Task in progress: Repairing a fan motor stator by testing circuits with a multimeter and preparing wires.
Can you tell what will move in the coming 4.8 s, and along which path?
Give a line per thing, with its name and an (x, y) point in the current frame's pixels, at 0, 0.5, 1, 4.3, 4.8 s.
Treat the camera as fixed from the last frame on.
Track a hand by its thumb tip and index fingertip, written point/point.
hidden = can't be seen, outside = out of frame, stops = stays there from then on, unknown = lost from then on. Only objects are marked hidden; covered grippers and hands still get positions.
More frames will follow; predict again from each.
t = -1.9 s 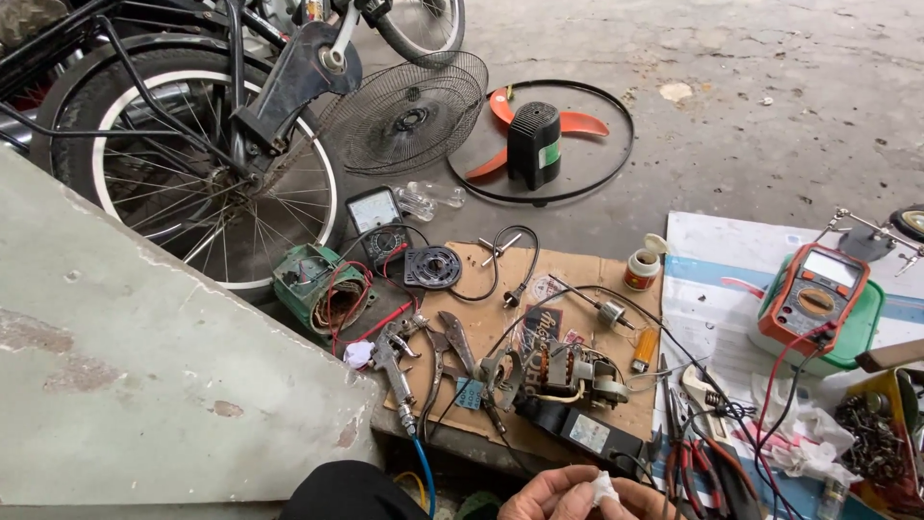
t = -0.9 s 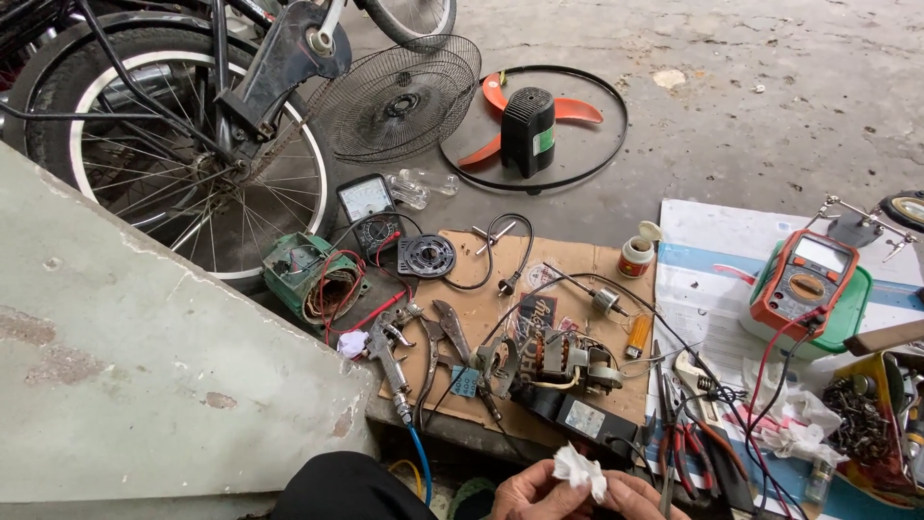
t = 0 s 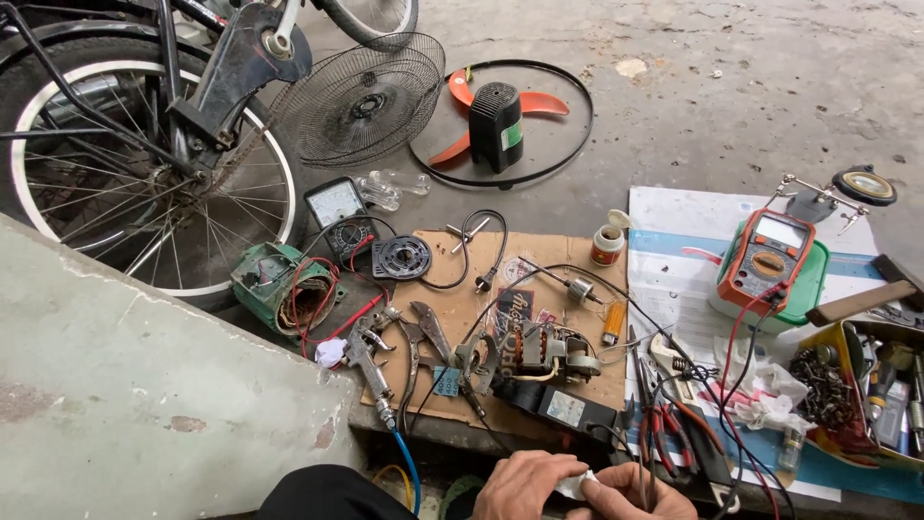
white tissue: (576, 485) (563, 481) (548, 466) (739, 272) (835, 255)
metal tweezers: (645, 468) (636, 449) hidden (762, 333) (851, 306)
left hand: (583, 509)/(582, 474) (551, 472)/(549, 464) (528, 456)/(531, 455) unknown
right hand: (591, 489)/(593, 488) (617, 465)/(607, 451) (573, 495)/(566, 458) (771, 331)/(742, 346) (865, 311)/(833, 320)

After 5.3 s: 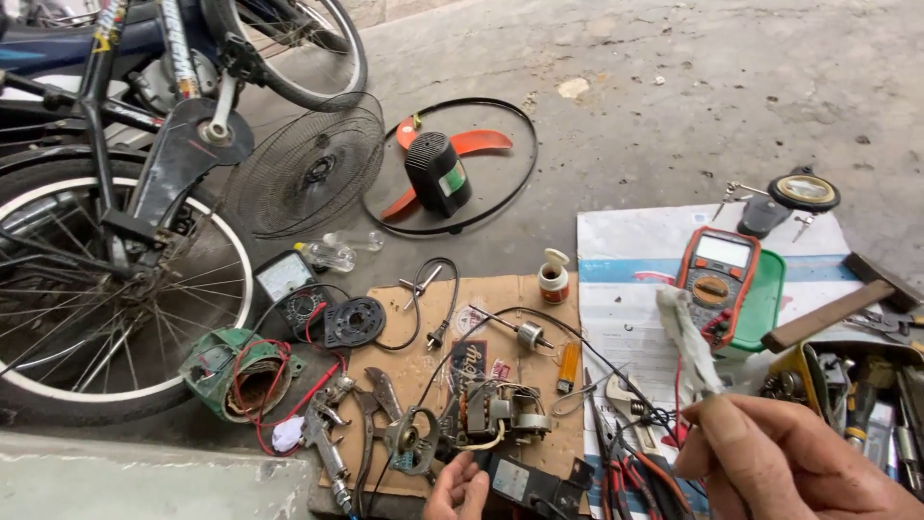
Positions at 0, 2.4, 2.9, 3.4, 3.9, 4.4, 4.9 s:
white tissue: (687, 341) hidden hidden hidden (660, 348) (547, 361) (544, 362)
metal tweezers: (707, 397) hidden hidden hidden (678, 396) (559, 406) (559, 406)
motor stator with copper windings: (481, 412) (481, 412) (481, 412) (481, 412) (481, 412) (481, 412) (462, 404)
grey metal motor end cover: (413, 439) (413, 439) (376, 419) (366, 428) (351, 447) (359, 443) (359, 443)
left hand: (481, 478)/(467, 463) (421, 496)/(431, 489) (380, 461)/(367, 413) (382, 452)/(385, 447) (382, 472)/(383, 466) (358, 515)/(366, 510) (437, 433)/(409, 403)

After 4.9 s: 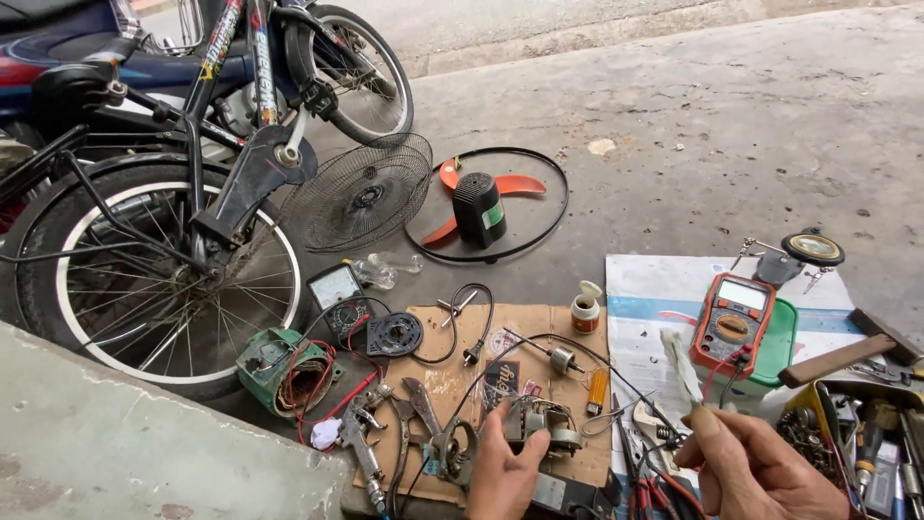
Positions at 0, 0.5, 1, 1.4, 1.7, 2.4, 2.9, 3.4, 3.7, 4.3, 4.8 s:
white tissue: (681, 367) (742, 399) (754, 428) (752, 424) (750, 417) (763, 408) (693, 432) (619, 406) (623, 408) (625, 402) (608, 416)
metal tweezers: (697, 406) (760, 440) (772, 473) (769, 469) (767, 460) (781, 450) (719, 462) (637, 422) (643, 425) (645, 423) (630, 434)
motor stator with copper windings: (525, 423) (534, 424) (528, 429) (531, 429) (535, 432) (543, 419) (555, 415) (566, 421) (569, 420) (567, 425) (565, 431)
left hand: (540, 436)/(504, 409) (559, 416)/(494, 400) (554, 415)/(493, 413) (559, 433)/(503, 406) (553, 435)/(508, 406) (572, 446)/(547, 381) (587, 452)/(565, 408) (552, 421)/(539, 381) (552, 416)/(526, 378) (565, 458)/(535, 380) (567, 458)/(531, 390)
right hand: (703, 416)/(694, 424) (759, 455)/(745, 459) (850, 461)/(833, 455) (836, 474)/(811, 467) (773, 475)/(753, 475) (781, 466)/(764, 471) (778, 451)/(775, 459) (651, 428)/(650, 427) (656, 434)/(657, 432) (663, 435)/(662, 441) (646, 448)/(650, 451)

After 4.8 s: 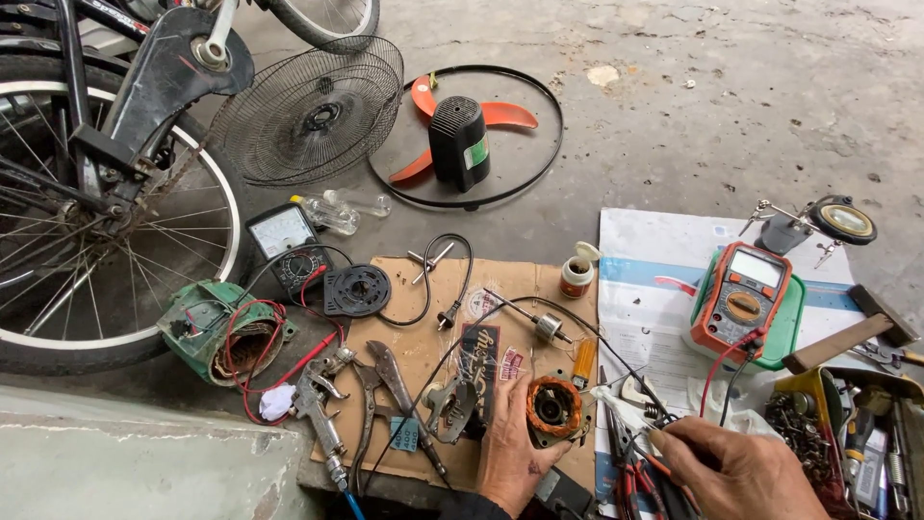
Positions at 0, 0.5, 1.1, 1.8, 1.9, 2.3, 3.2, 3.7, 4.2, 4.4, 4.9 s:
white tissue: (621, 410) (592, 417) (564, 414) hidden hidden hidden hidden (561, 406) (565, 403) (562, 407) hidden
metal tweezers: (645, 432) (620, 435) hidden hidden hidden hidden hidden hidden hidden hidden hidden
left hand: (566, 446)/(530, 372) (570, 448)/(542, 380) (556, 455)/(540, 379) (553, 450)/(536, 375) (548, 451)/(536, 375) (548, 448)/(534, 375) (549, 451)/(533, 375) (548, 453)/(535, 373) (555, 449)/(536, 373) stops
right hand: (665, 450)/(666, 451) (631, 445)/(639, 455) (587, 418)/(601, 424) (578, 419)/(589, 423) (578, 419)/(586, 421) (579, 416)/(584, 417) (580, 421)/(576, 409) (581, 417)/(588, 413) (592, 409)/(602, 405) (588, 404)/(605, 409) (587, 408)/(598, 404)

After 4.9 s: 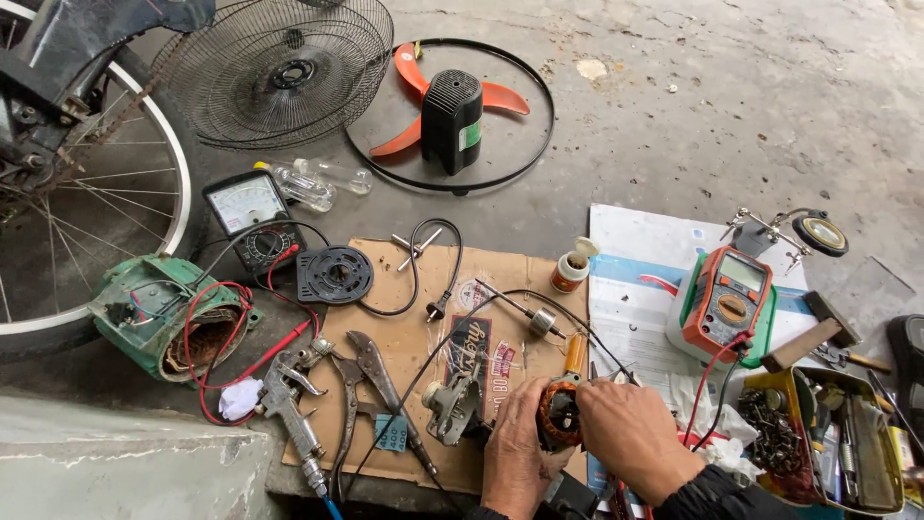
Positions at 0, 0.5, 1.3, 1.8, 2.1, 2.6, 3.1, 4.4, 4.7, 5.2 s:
metal tweezers: hidden hidden hidden hidden hidden hidden hidden (872, 431) (629, 412) hidden
right hand: (590, 416)/(600, 412) (590, 415)/(602, 416) (580, 411)/(586, 407) (575, 416)/(577, 411) (580, 418)/(585, 416) (582, 422)/(586, 424) (577, 432)/(580, 427) (845, 478)/(788, 434) (655, 428)/(639, 434) (600, 432)/(608, 435)

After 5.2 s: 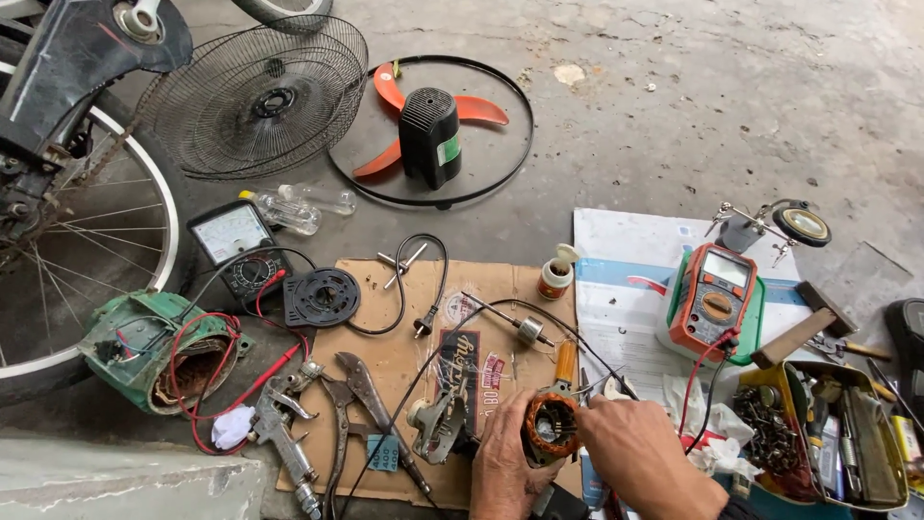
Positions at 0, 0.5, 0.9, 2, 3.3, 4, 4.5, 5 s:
right hand: (591, 438)/(599, 440) (586, 429)/(593, 424) (586, 437)/(589, 434) (578, 426)/(575, 406) (578, 423)/(578, 407) (575, 426)/(575, 408) (583, 443)/(569, 416) (575, 438)/(576, 434)

